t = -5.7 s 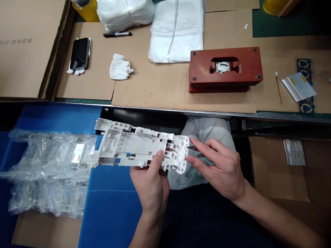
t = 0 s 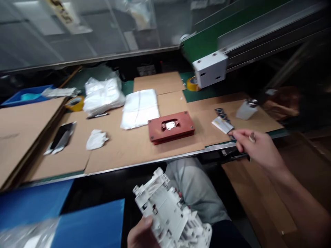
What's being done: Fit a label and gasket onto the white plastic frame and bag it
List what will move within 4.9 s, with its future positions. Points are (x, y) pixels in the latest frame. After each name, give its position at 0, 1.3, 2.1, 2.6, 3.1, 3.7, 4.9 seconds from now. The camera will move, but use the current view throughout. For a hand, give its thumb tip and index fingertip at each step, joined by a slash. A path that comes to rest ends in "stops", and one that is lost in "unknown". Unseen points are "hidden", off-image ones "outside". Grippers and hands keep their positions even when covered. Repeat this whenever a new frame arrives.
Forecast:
white plastic frame: (170, 212) (166, 230) (191, 199) (201, 187) (194, 215) (170, 239) outside
cream utility knife: (250, 138) (217, 167) (276, 182) (273, 190) (269, 200) (195, 217) outside
silver label with yellow marks: (269, 164) (269, 164) (269, 164) (264, 169) (257, 176) (193, 215) (195, 245)
left hand: (151, 220)/(166, 192) (146, 234)/(170, 199) unknown
right hand: (233, 133)/(229, 137) (203, 159)/(202, 163) (270, 159)/(267, 163) unknown

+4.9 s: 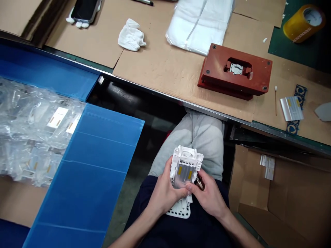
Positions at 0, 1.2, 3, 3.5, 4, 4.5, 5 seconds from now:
white plastic frame: (184, 179) (186, 184) hidden hidden hidden (212, 93) (216, 87)
cream utility knife: (199, 183) (204, 188) (293, 159) (298, 158) (285, 162) (270, 166) (238, 154)
silver label with yellow marks: (184, 176) (187, 177) hidden hidden hidden (193, 96) (193, 88)
strip of blue gaskets: hidden hidden (290, 107) (294, 118) (278, 121) (261, 124) (242, 117)
left hand: (192, 190)/(177, 156) (194, 192)/(185, 169) unknown
right hand: (186, 184)/(186, 168) (189, 187)/(188, 175) (293, 127)/(288, 143) (302, 137)/(298, 143) unknown

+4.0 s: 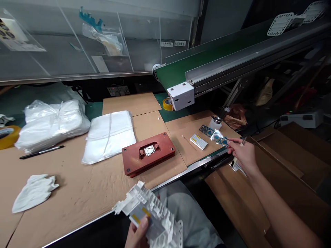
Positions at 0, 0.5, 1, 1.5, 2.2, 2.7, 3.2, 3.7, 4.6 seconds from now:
white plastic frame: hidden (146, 186) (142, 186) (150, 218) outside outside outside outside outside
cream utility knife: (233, 180) (229, 197) (205, 214) (203, 189) (204, 188) (202, 241) outside outside outside
silver label with yellow marks: hidden (143, 186) (136, 184) (142, 214) outside hidden hidden hidden hidden
strip of blue gaskets: (205, 154) (199, 168) (183, 176) (179, 175) (173, 180) stops
blue square gasket: hidden hidden hidden hidden hidden (178, 236) outside outside outside

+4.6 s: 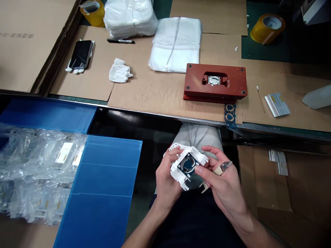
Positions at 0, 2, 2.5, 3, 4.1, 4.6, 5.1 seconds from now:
white plastic frame: (188, 167) (220, 47) (224, 41) (227, 33) hidden hidden (161, 155)
cream utility knife: (217, 173) hidden hidden hidden hidden (207, 36) (211, 15)
blue square gasket: (188, 165) hidden hidden hidden hidden hidden (135, 144)
clear plastic bag: hidden hidden hidden hidden (168, 48) (167, 46) (162, 44)
left hand: (191, 169)/(185, 160) (171, 146)/(172, 141) unknown
right hand: (197, 165)/(201, 149) (215, 31)/(223, 23) (232, 50)/(234, 20) (245, 42)/outside (171, 64)/(175, 63) (184, 60)/(184, 62) (178, 29)/(180, 32)

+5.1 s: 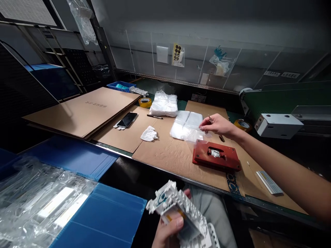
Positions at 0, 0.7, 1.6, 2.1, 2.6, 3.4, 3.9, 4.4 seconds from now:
white plastic frame: (182, 217) outside outside outside outside (180, 247) (185, 229) (177, 244)
cream utility knife: (216, 129) (228, 241) (233, 242) outside outside outside outside outside
silver label with yellow marks: (181, 224) (168, 244) outside outside (177, 243) hidden hidden hidden
clear plastic bag: (190, 132) (200, 222) (212, 214) (198, 213) (194, 225) (175, 224) (182, 222) (181, 242)
left hand: (180, 217)/(182, 198) (173, 235)/(171, 225) outside/(188, 232) (181, 239)/(173, 218) (175, 222)/(167, 211) (159, 215)/(157, 220) (179, 231)/outside (163, 218)/(176, 223)
right hand: (201, 130)/(200, 130) (218, 220)/(215, 219) (213, 245)/(204, 232) (212, 241)/(204, 242) outside outside (191, 244)/(192, 244) outside

